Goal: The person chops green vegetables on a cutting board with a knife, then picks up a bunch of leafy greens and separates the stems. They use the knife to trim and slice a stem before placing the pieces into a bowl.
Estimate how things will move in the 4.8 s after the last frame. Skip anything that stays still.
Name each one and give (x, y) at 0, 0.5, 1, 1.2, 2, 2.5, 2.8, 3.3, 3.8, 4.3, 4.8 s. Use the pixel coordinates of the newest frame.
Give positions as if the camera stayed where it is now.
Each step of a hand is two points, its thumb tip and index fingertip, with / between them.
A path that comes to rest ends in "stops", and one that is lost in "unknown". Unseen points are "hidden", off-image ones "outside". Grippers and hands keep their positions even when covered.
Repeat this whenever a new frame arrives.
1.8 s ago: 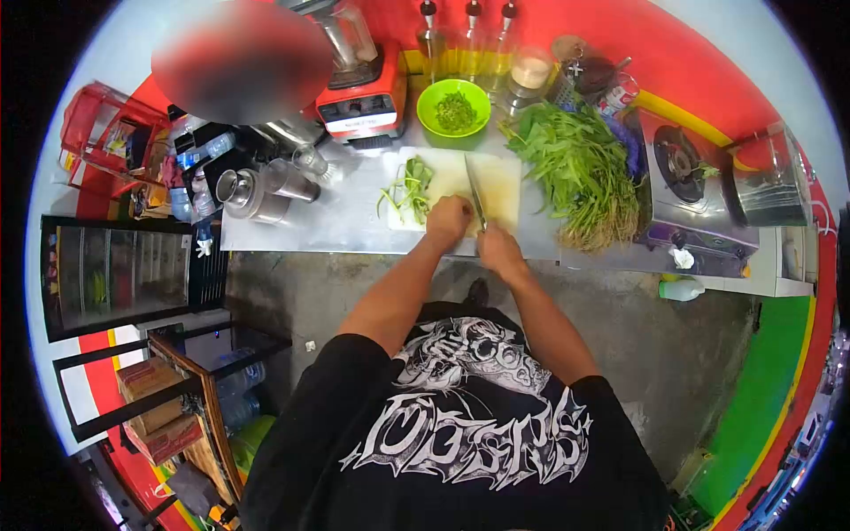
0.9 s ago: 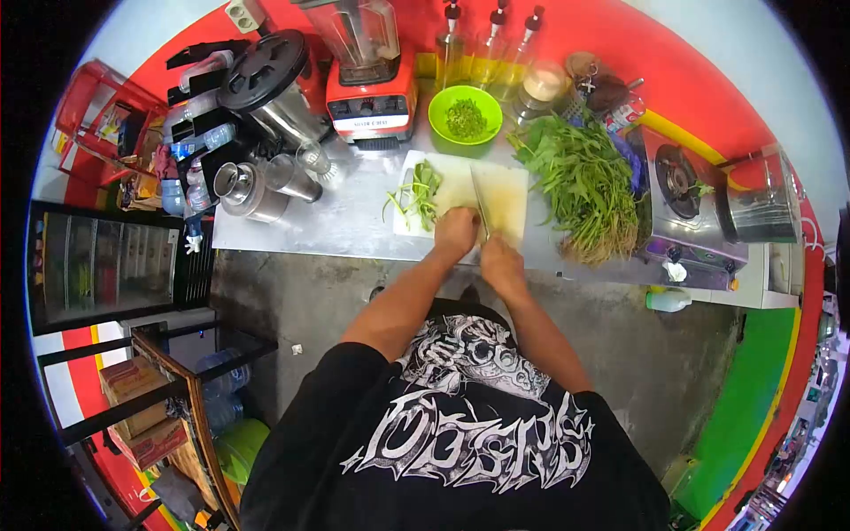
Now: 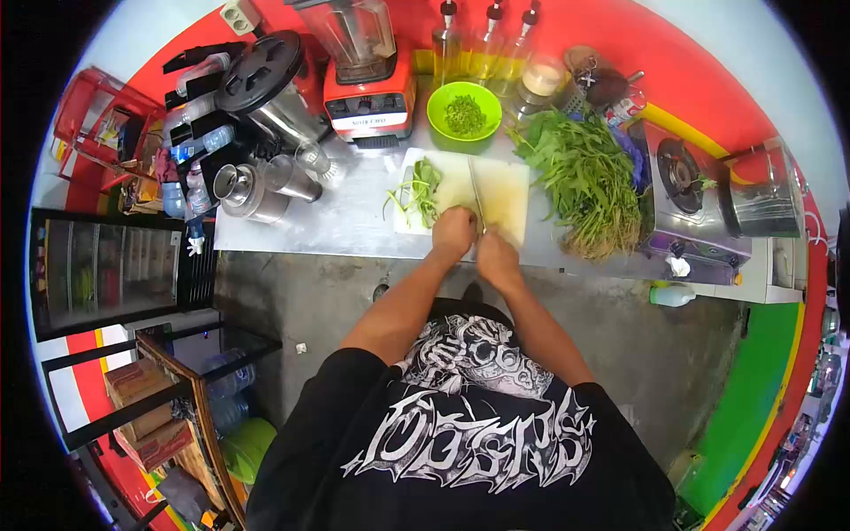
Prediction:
kitchen knife: (477, 198) (476, 202) (475, 199) (475, 200) (474, 202) (506, 201) (497, 206) (491, 201) (487, 209) (489, 211) (495, 207)
left hand: (470, 217)/(473, 217) (471, 218)/(472, 216) (470, 218)/(470, 217) (469, 218)/(470, 216) (469, 218)/(470, 217) (494, 223)/(492, 219) (493, 224)/(491, 220) (491, 223)/(490, 218) (461, 220)/(461, 212) (407, 216)/(393, 214) (411, 223)/(402, 227)
right hand: (488, 238)/(492, 233) (485, 238)/(492, 234) (484, 238)/(493, 234) (486, 241)/(490, 237) (481, 241)/(488, 235) (510, 241)/(517, 237) (500, 243)/(510, 240) (503, 243)/(506, 234) (496, 244)/(503, 240) (500, 243)/(510, 243) (512, 235)/(520, 232)

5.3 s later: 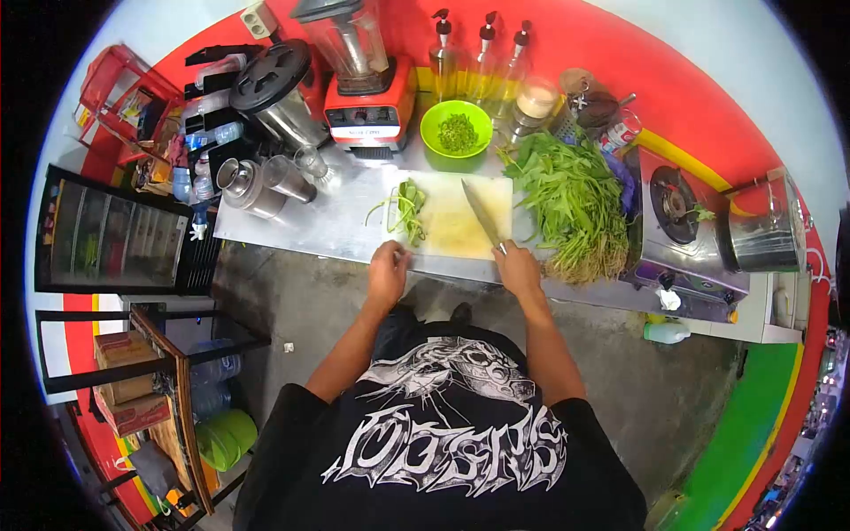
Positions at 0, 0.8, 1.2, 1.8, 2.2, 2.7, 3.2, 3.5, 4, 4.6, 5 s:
kitchen knife: (483, 218) (478, 224) (475, 222) (472, 223) (472, 221) (472, 224) (469, 221) (468, 219) stops
left hand: (406, 251)/(401, 248) (443, 243)/(448, 239) (444, 242)/(453, 239) (444, 244)/(451, 240) stops
right hand: (495, 249)/(505, 248) (488, 264)/(496, 256) (489, 260)/(493, 255) (484, 267)/(490, 256) (485, 263)/(492, 253) (481, 267)/(488, 255) (478, 261)/(487, 252) (478, 265)/(484, 253) (477, 261)/(482, 249) stops

